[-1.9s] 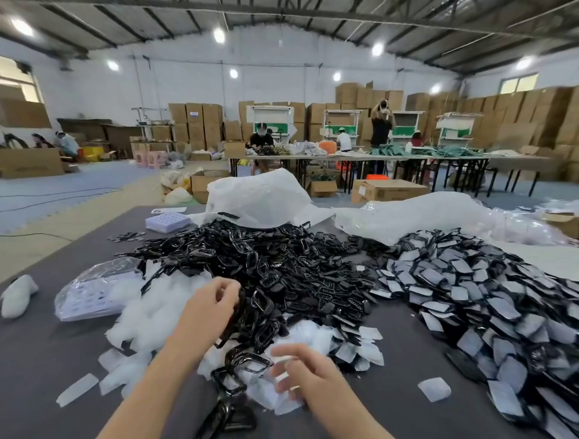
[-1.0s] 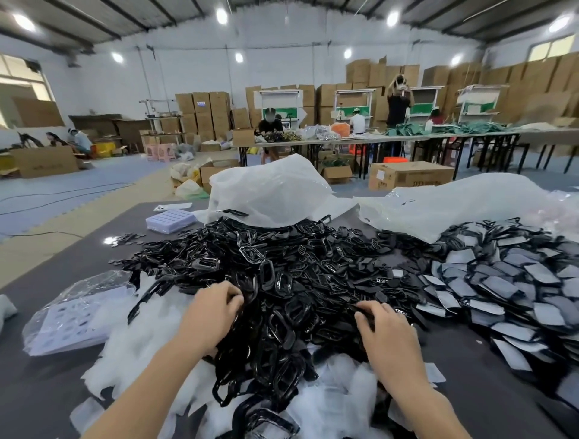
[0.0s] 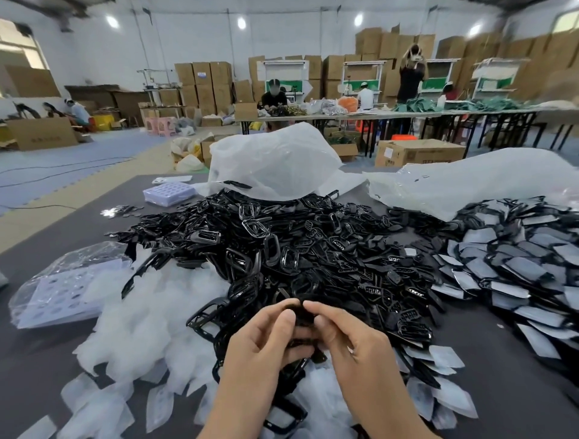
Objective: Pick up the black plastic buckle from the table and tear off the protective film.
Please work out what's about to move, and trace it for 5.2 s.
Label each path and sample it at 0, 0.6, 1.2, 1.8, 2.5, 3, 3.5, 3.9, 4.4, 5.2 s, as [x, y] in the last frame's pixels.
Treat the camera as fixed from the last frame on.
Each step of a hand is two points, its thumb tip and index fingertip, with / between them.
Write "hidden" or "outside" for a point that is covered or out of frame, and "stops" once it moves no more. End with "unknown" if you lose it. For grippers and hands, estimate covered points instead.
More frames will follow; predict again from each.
black plastic buckle: [300, 315] [309, 318] [301, 319] [301, 329] [353, 311] [343, 316] [319, 336] [330, 331] [332, 320] [305, 323]
translucent protective film: hidden hidden hidden hidden hidden [230, 269] [280, 310] [253, 301] [272, 323] [309, 343]
translucent protective film: hidden hidden hidden hidden hidden [238, 272] [292, 313] [304, 311] [303, 340] hidden
left hand: [289, 312]/[304, 302] [284, 319]/[290, 312] [294, 322]/[289, 317] [305, 336]/[311, 310] [220, 260]/[204, 280] [215, 281]/[215, 281] [269, 309]/[277, 293] [244, 307]/[256, 289] [274, 311]/[283, 302] [304, 330]/[299, 332]
right hand: [317, 321]/[298, 306] [328, 319]/[307, 321] [316, 324]/[289, 331] [313, 330]/[304, 319] [347, 299]/[332, 295] [342, 303]/[322, 298] [315, 317]/[298, 310] [327, 322]/[311, 313] [328, 317]/[316, 308] [314, 333]/[303, 315]

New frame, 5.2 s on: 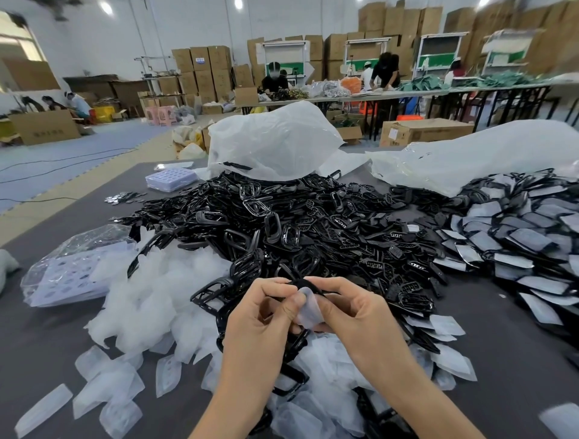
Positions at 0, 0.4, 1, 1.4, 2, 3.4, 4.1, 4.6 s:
black plastic buckle: [305, 290] [301, 297] [324, 297] [329, 298] [327, 301] [314, 301] [334, 306] [333, 302]
translucent protective film: [308, 309] [301, 300] [318, 297] [324, 298] [322, 300] [312, 301] [333, 307] [332, 304]
left hand: [303, 297]/[299, 299] [291, 290]/[287, 280] [296, 300]/[305, 298] [295, 300]/[314, 293] [298, 300]/[315, 296] [298, 298]/[308, 295] [307, 306]/[318, 294] [328, 341]/[352, 329]
right hand: [314, 299]/[302, 283] [302, 306]/[295, 282] [309, 299]/[311, 283] [308, 297]/[316, 281] [305, 299]/[310, 285] [314, 292]/[309, 287] [323, 293]/[329, 297] [327, 289]/[335, 294]

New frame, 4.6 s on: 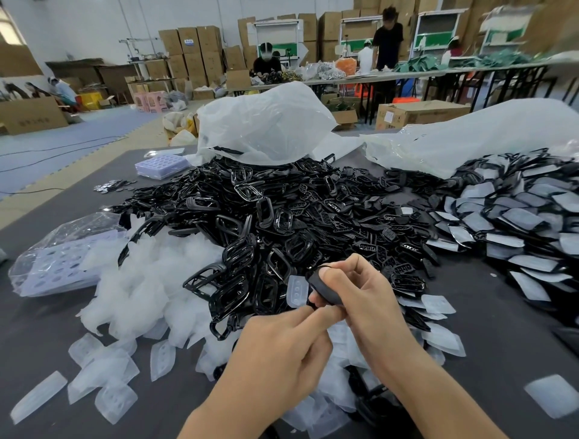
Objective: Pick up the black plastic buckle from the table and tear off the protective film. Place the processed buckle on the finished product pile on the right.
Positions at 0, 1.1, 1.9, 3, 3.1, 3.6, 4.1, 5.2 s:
black plastic buckle: [325, 284] [304, 280] [400, 264] hidden hidden hidden hidden hidden
translucent protective film: [324, 286] [299, 280] [394, 263] hidden hidden hidden hidden hidden
left hand: [320, 322]/[344, 309] [285, 281]/[296, 278] [374, 261]/[383, 264] [304, 268]/[317, 258] [284, 278]/[289, 253] [263, 307]/[254, 295] [246, 279]/[248, 280] [233, 279]/[245, 264]
right hand: [319, 272]/[327, 276] [309, 275]/[302, 266] [405, 256]/[407, 262] [352, 232]/[348, 208] [319, 255]/[315, 228] [296, 279]/[291, 266] [316, 262]/[316, 246] [335, 246]/[334, 246]

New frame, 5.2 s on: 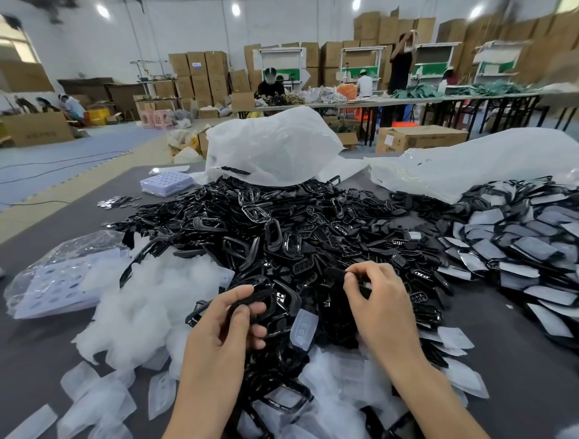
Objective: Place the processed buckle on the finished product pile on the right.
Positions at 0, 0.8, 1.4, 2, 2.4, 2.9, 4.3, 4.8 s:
black plastic buckle: [360, 282] [275, 310] [275, 310] [264, 314] [286, 309] [335, 294] [325, 300] [324, 301]
translucent protective film: hidden hidden hidden hidden hidden [222, 277] [216, 272] [210, 275]
left hand: [242, 308]/[257, 293] [255, 303]/[272, 300] [260, 311]/[262, 296] [264, 309]/[267, 290] [284, 318]/[287, 313] [211, 272]/[225, 250] [211, 280]/[208, 258] [202, 279]/[196, 289]
right hand: [348, 274]/[346, 273] [284, 315]/[287, 298] [277, 323]/[283, 292] [275, 327]/[279, 307] [289, 304]/[268, 303] [336, 278]/[316, 283] [324, 285]/[306, 293] [323, 285]/[305, 293]

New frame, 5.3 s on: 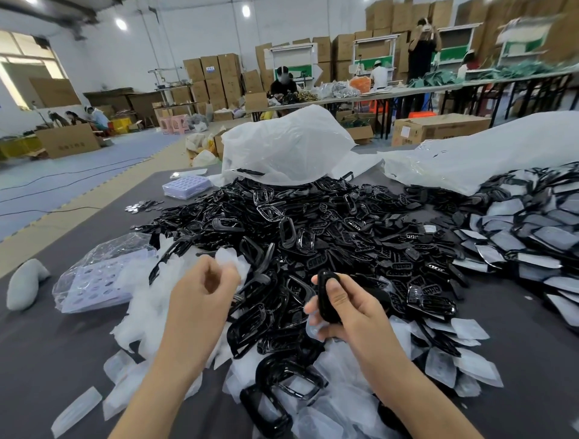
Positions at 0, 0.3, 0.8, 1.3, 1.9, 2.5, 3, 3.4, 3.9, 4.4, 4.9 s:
black plastic buckle: [328, 296] [318, 300] [318, 303] [325, 297] [334, 295] [315, 295] [309, 304] [318, 301] [326, 305] [328, 305] [313, 302]
translucent protective film: [228, 262] [283, 281] [280, 283] [288, 307] [301, 302] [314, 311] [307, 307] [311, 301] [321, 306] [323, 305] [309, 303]
left hand: [232, 265]/[226, 288] [280, 282]/[279, 278] [285, 292]/[297, 288] [275, 286]/[286, 283] [290, 299]/[300, 282] [300, 308]/[307, 304] [295, 305]/[295, 307] [289, 301]/[297, 292] [303, 311]/[317, 302] [307, 315]/[320, 296] [292, 304]/[318, 289]
right hand: [328, 281]/[308, 287] [320, 281]/[295, 285] [320, 284]/[297, 281] [328, 281]/[306, 277] [332, 288]/[317, 273] [316, 293]/[312, 286] [315, 290]/[301, 283] [315, 298]/[310, 287] [304, 308]/[312, 293] [314, 304]/[315, 296] [319, 293]/[306, 288]

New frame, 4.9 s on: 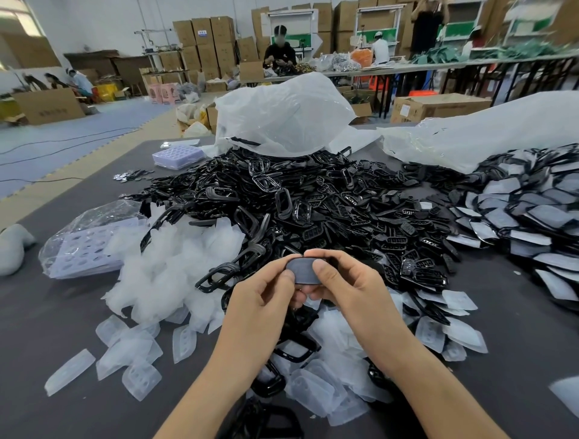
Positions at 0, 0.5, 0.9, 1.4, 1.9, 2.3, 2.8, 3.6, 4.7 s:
black plastic buckle: [308, 270] [315, 276] [322, 278] [307, 272] [308, 274] [313, 266] [309, 266] [307, 277] [302, 279]
translucent protective film: [305, 270] [310, 276] [317, 277] [305, 272] [305, 274] [312, 266] [308, 266] [303, 277] [300, 279]
left hand: [287, 271]/[314, 256] [293, 277]/[319, 261] [297, 280]/[324, 259] [287, 272]/[317, 257] [288, 274]/[314, 260] [291, 282]/[302, 270] [312, 304]/[336, 278] [284, 273]/[295, 270] [282, 274]/[301, 270]
right hand: [315, 262]/[302, 255] [312, 270]/[304, 265] [301, 277]/[304, 268] [320, 260]/[296, 256] [316, 265]/[301, 257] [324, 258]/[312, 250] [321, 261]/[313, 254] [298, 282]/[297, 262] [316, 275]/[305, 267]

